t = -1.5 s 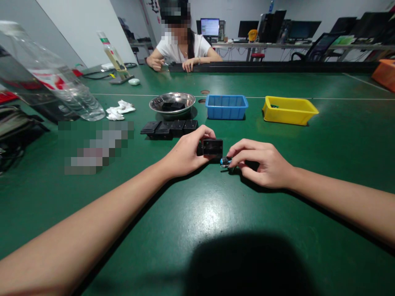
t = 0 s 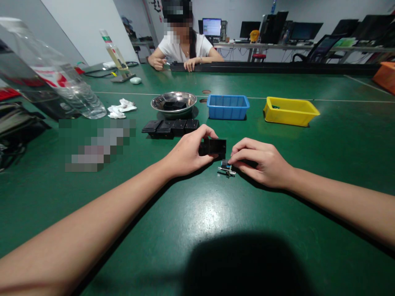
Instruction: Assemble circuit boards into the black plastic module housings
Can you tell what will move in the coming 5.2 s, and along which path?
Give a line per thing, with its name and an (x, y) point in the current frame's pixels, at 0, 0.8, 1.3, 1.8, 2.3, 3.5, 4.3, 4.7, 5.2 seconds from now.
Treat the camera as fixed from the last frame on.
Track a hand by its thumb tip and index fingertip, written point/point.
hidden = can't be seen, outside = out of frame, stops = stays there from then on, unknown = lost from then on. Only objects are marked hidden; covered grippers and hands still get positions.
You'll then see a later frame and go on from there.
black plastic module housing: (215, 148) (218, 153) (220, 158) (216, 158) (217, 152) (226, 147) (227, 158) (219, 157) (222, 153)
green circuit board with blue component: (226, 169) (228, 157) (230, 164) (230, 157) (233, 153) hidden hidden hidden (222, 150)
left hand: (218, 156)/(216, 141) (219, 160)/(220, 147) (225, 164)/(227, 155) (231, 167)/(228, 154) (230, 163)/(228, 148) (235, 162)/(231, 143) (238, 169)/(238, 150) (232, 164)/(232, 151) (227, 159)/(218, 151)
right hand: (236, 164)/(230, 167) (239, 159)/(237, 163) (238, 163)/(237, 162) (235, 162)/(237, 157) (234, 162)/(232, 154) (234, 159)/(235, 153) (240, 155)/(238, 158) (235, 155)/(232, 157) (263, 160)/(258, 148)

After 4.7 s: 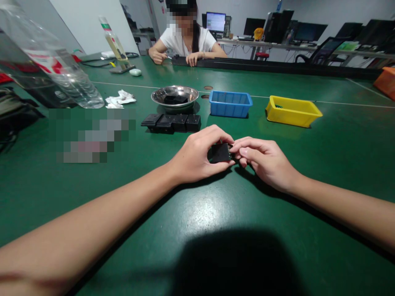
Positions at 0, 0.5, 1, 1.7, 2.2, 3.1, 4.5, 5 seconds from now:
black plastic module housing: (220, 154) (223, 150) (227, 152) (233, 156) (234, 155) (212, 126) hidden hidden
flat black cover plate: hidden (259, 150) (257, 139) (234, 152) (235, 151) hidden hidden hidden
steel bowl: (175, 97) (175, 97) (175, 97) (175, 97) (175, 97) (175, 97) (172, 82) (183, 48)
left hand: (233, 161)/(233, 148) (228, 156)/(219, 147) (229, 160)/(224, 144) (237, 168)/(234, 150) (236, 167)/(233, 151) (226, 148)/(208, 161) (210, 150)/(200, 146) (191, 140)/(191, 131)
right hand: (237, 152)/(232, 154) (263, 159)/(259, 146) (265, 141)/(261, 147) (246, 163)/(241, 163) (242, 165)/(235, 158) (207, 132)/(207, 127) (190, 84)/(188, 78) (198, 35)/(190, 40)

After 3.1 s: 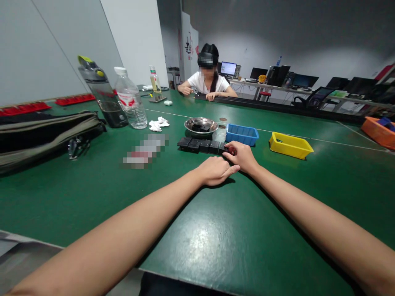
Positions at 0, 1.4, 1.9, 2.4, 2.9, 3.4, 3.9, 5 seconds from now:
steel bowl: (201, 127) (201, 116) (217, 102) (250, 163) (237, 217) (231, 222) (231, 222) (210, 213)
black plastic module housing: hidden hidden hidden (253, 157) (242, 201) (242, 199) (259, 165) (259, 191)
left hand: (239, 169)/(223, 178) (226, 169)/(219, 164) (215, 159)/(214, 153) (216, 150)/(217, 150) (214, 163)/(229, 166) (220, 172)/(220, 165) (221, 171)/(218, 165) unknown
right hand: (223, 154)/(223, 150) (213, 118)/(213, 114) (226, 94)/(222, 98) (242, 142)/(234, 140) (234, 182)/(225, 180) (250, 209)/(231, 204) (261, 173)/(256, 156) (222, 173)/(213, 168)

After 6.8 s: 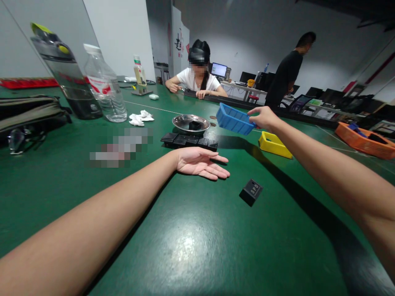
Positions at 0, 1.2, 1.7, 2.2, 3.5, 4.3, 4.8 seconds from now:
blue plastic bin: (236, 120) (209, 236) (209, 236) (209, 236) (220, 133) (247, 136) (247, 136)
flat black cover plate: hidden hidden hidden (212, 163) (231, 180) stops
left hand: (218, 154)/(229, 164) (219, 155)/(228, 163) (219, 156)/(228, 163) (216, 155)/(226, 163) (214, 152)/(222, 159) stops
right hand: (249, 121)/(246, 116) (197, 262)/(205, 239) (189, 285)/(193, 242) (211, 167)/(203, 160) (239, 134)/(236, 127) (264, 130)/(262, 133) unknown

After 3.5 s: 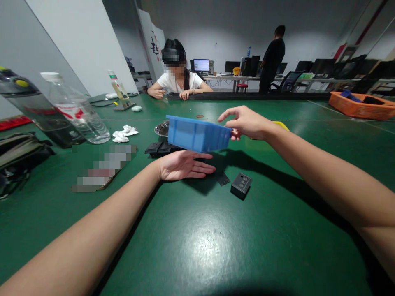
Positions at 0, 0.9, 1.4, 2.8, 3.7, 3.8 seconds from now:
blue plastic bin: (199, 134) (229, 130) stops
yellow plastic bin: (279, 127) (279, 127) hidden (208, 275) stops
green circuit board with blue component: hidden hidden hidden (196, 286) (182, 217) (193, 173)
right hand: (221, 130)/(217, 123) (250, 119)/(250, 122) unknown

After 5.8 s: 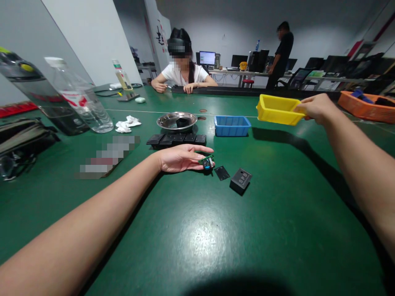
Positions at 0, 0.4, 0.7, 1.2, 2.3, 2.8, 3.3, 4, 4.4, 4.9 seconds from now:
black plastic module housing: (241, 181) (241, 181) (241, 181) (242, 158) (211, 147) (210, 154) (213, 155) (215, 154) stops
yellow plastic bin: (281, 110) (282, 128) stops
green circuit board with blue component: (207, 164) (210, 160) (212, 157) (222, 154) hidden hidden hidden hidden hidden hidden
left hand: (205, 159)/(212, 152) (208, 159)/(210, 149) (214, 157)/(210, 152) (227, 164)/(222, 152) (210, 155)/(208, 144) (217, 160)/(216, 149) (217, 165)/(217, 155) (212, 161)/(216, 152) stops
right hand: (288, 93)/(289, 104) (288, 118)/(296, 124) (267, 133)/(263, 136) (238, 166)/(238, 152) (230, 165)/(223, 162) (232, 157)/(228, 150) (221, 163)/(223, 153) (223, 162)/(221, 152) (225, 161)/(222, 151) (226, 160)/(222, 150)

